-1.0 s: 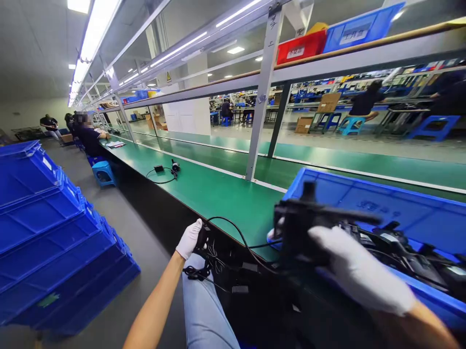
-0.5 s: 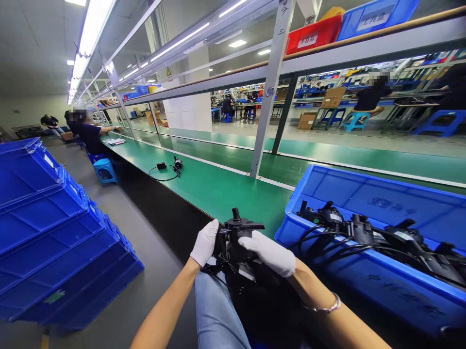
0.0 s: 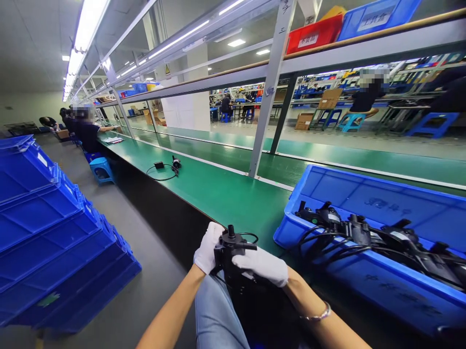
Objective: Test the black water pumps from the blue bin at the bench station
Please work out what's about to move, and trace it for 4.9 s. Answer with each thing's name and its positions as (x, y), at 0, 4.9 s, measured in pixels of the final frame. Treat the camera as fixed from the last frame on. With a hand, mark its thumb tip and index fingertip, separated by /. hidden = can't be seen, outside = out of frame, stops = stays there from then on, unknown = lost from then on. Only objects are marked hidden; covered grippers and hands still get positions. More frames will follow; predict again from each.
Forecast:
black water pump with cable: (233, 252) (273, 136)
right hand: (228, 260)/(230, 258) (459, 223)/(465, 227)

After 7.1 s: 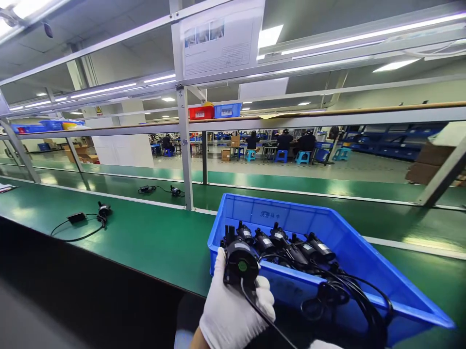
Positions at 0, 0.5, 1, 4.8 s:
black water pump with cable: (241, 266) (264, 304) (262, 302) (221, 192)
left hand: (223, 241)/(253, 267) (243, 275)/(265, 273) outside/(236, 247) (219, 192)/(216, 189)

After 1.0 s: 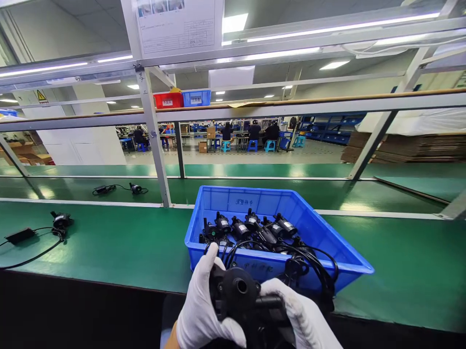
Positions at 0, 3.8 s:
black water pump with cable: (237, 296) (197, 186)
left hand: outside/(211, 243) (194, 186)/(191, 184)
right hand: (288, 296)/(255, 310) (218, 185)/(223, 185)

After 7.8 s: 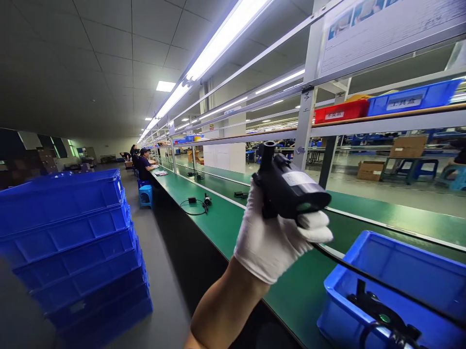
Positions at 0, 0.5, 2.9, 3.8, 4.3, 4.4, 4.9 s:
black water pump with cable: (290, 189) (270, 174) outside outside outside outside outside
left hand: (258, 177)/(293, 184) (249, 164)/(277, 165) outside/(388, 338) outside/(392, 334) (372, 328)/outside (362, 323)/outside outside/(374, 335)

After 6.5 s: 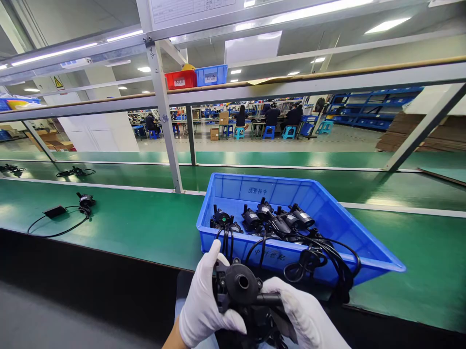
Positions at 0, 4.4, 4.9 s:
left hand: outside/(212, 239) (238, 191)/(239, 192) unknown

